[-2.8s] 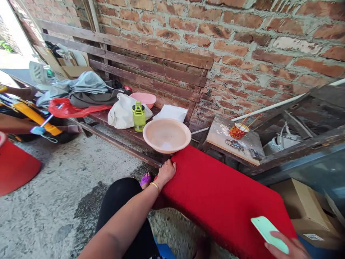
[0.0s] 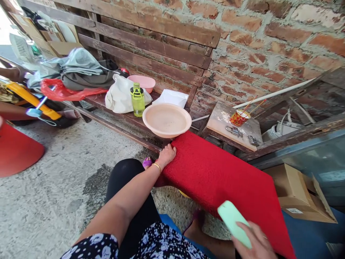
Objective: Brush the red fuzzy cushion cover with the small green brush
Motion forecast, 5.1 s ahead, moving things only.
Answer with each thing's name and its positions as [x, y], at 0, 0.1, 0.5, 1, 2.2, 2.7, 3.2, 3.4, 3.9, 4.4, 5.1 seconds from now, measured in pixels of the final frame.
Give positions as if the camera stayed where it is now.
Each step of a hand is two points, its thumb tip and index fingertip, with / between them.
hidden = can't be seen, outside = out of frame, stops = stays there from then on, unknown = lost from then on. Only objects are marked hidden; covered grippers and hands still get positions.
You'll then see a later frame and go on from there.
small mint green brush: hidden [215, 214] [224, 224] [235, 190] [230, 159] [210, 153] [237, 160] [209, 146] [230, 156] [256, 171] [241, 167]

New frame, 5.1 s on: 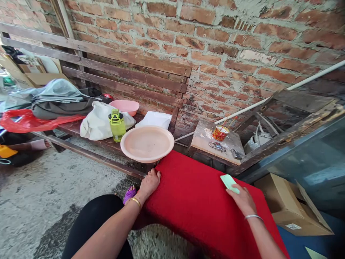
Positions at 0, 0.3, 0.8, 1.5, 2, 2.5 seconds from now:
small mint green brush: [230, 184] [282, 220] [253, 210] [263, 221] [279, 235] [291, 249]
right hand: [228, 188]/[231, 186] [278, 217]/[280, 222] [252, 215]/[251, 210] [262, 226]/[261, 221] [277, 240]/[274, 235] [288, 249]/[285, 245]

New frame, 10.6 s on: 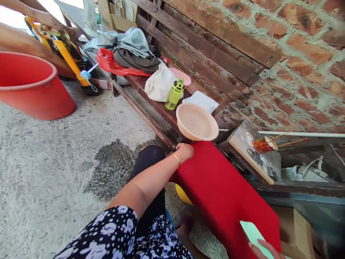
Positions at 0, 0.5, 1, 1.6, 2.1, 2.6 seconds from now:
small mint green brush: hidden [213, 203] [243, 232] [226, 210] [214, 195] [267, 258]

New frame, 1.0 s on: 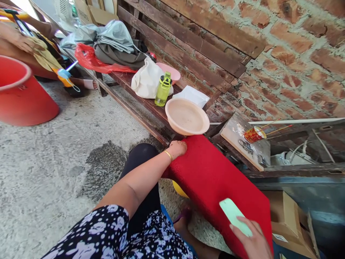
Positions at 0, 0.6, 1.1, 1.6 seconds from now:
small mint green brush: [236, 218] [219, 200] [207, 186] [258, 238]

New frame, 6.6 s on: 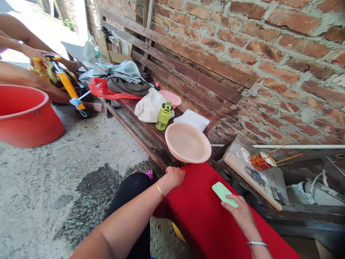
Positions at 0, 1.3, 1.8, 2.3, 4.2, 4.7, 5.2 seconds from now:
small mint green brush: [225, 195] [216, 193] [222, 209] [280, 258] hidden hidden [193, 186]
right hand: [224, 200]/[224, 197] [217, 199]/[217, 196] [220, 215]/[221, 210] [270, 250]/[273, 252] unknown

